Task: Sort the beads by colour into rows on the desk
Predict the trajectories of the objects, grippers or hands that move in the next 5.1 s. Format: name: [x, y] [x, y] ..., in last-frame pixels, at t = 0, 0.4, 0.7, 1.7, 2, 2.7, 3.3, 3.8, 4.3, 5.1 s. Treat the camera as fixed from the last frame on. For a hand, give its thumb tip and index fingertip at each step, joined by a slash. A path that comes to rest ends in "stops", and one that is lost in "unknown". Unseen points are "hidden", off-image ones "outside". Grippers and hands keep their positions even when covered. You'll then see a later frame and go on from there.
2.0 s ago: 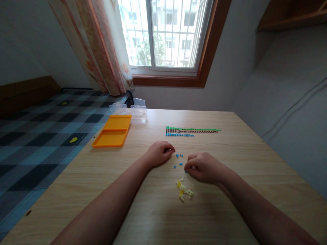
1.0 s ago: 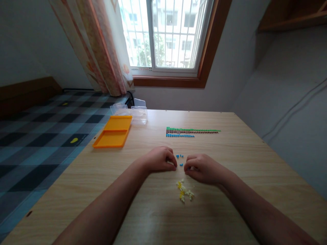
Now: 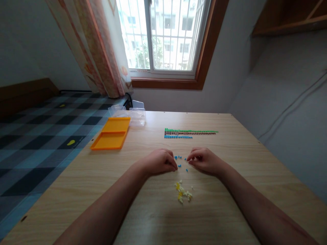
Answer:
small blue bead: [187, 170] [186, 170] [187, 163] [187, 156] [187, 156] [187, 157] [197, 137] [193, 137] [192, 137] hidden
left hand: [174, 170]/[177, 171] [172, 170]/[176, 172] [171, 172]/[173, 172] [171, 155]/[172, 156] [173, 157]/[176, 158] [172, 155]/[174, 156] stops
right hand: [191, 162]/[188, 163] [192, 170]/[186, 173] [191, 164]/[187, 166] [188, 157]/[186, 158] [185, 159]/[183, 159] [189, 158]/[187, 160] [198, 139]/[196, 139] [196, 138]/[193, 137] [195, 137]/[192, 137] [191, 144]/[188, 144]

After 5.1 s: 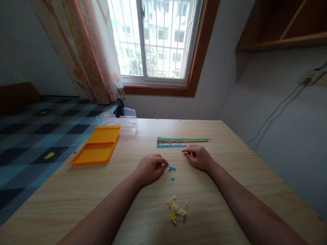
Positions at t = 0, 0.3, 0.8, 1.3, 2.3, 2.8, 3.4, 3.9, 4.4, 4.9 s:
small blue bead: [175, 169] [175, 169] [174, 169] [186, 159] [189, 145] [188, 145] [188, 145] hidden hidden hidden
small blue bead: hidden hidden hidden [174, 168] [174, 168] [174, 168] [174, 168] [174, 168] [174, 168] [185, 157]
right hand: [186, 154]/[182, 154] [178, 169]/[176, 169] [179, 170]/[175, 172] [189, 160]/[187, 162] [191, 146]/[189, 147] [190, 146]/[187, 146] [190, 146]/[188, 146] [186, 153]/[183, 154] [176, 170]/[175, 171] [188, 158]/[186, 160]

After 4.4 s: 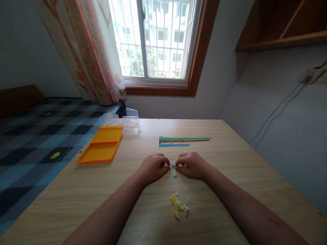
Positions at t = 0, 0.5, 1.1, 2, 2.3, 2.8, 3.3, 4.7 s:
small blue bead: [176, 166] [187, 156] [190, 144] [190, 144] hidden hidden hidden hidden
small blue bead: hidden [174, 166] [174, 166] [174, 166] [174, 166] [174, 166] [187, 158] [191, 144]
right hand: [178, 168]/[177, 169] [189, 157]/[187, 158] [192, 145]/[190, 145] [193, 145]/[189, 145] [190, 149]/[185, 149] [178, 167]/[175, 169] [191, 158]/[188, 160] [194, 144]/[191, 144]

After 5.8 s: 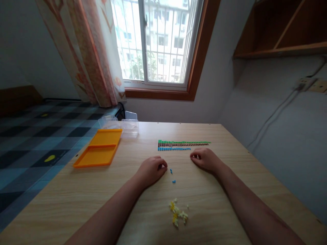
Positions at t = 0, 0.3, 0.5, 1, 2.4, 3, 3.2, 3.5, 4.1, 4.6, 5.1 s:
small blue bead: [191, 156] [192, 149] [192, 149] [191, 149] hidden hidden hidden hidden hidden hidden hidden
small blue bead: [171, 170] [171, 170] [171, 170] [171, 170] [171, 171] [192, 153] [194, 149] [193, 149] [193, 148] hidden hidden
small blue bead: [172, 172] [172, 172] [172, 172] [172, 172] [172, 172] [172, 172] [172, 172] [172, 172] [172, 172] [171, 172] [185, 155]
right hand: [193, 158]/[191, 160] [195, 150]/[192, 149] [194, 150]/[191, 148] [194, 150]/[191, 149] [175, 172]/[170, 173] [193, 154]/[191, 156] [196, 150]/[193, 150] [196, 149]/[193, 148] [196, 149]/[192, 148] [176, 172]/[170, 172] [187, 156]/[184, 157]

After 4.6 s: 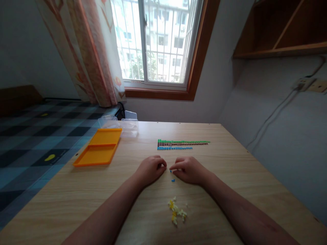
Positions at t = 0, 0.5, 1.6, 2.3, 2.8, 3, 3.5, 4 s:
small blue bead: [171, 171] [184, 154] [195, 147] stops
left hand: [164, 167]/[166, 169] [165, 166]/[167, 168] [192, 147]/[191, 147] [174, 154]/[166, 162] stops
right hand: [175, 171]/[170, 171] [186, 155]/[183, 156] [199, 148]/[195, 147] [196, 148]/[192, 147] [201, 147]/[198, 147] [199, 148]/[196, 148] stops

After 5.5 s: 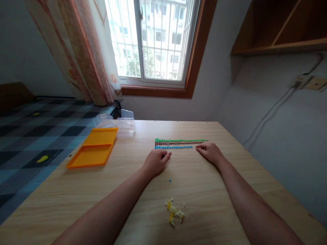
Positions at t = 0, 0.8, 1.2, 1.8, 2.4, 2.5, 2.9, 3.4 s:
small blue bead: [170, 181] [170, 181] [170, 181] [170, 181] [169, 180] [169, 180] [194, 150] [196, 147]
right hand: [198, 149]/[196, 148] [196, 148]/[194, 147] [196, 148]/[193, 147] [178, 175]/[172, 179] [173, 179]/[170, 184] [173, 179]/[170, 183] [195, 150]/[193, 151] [197, 146]/[194, 146]

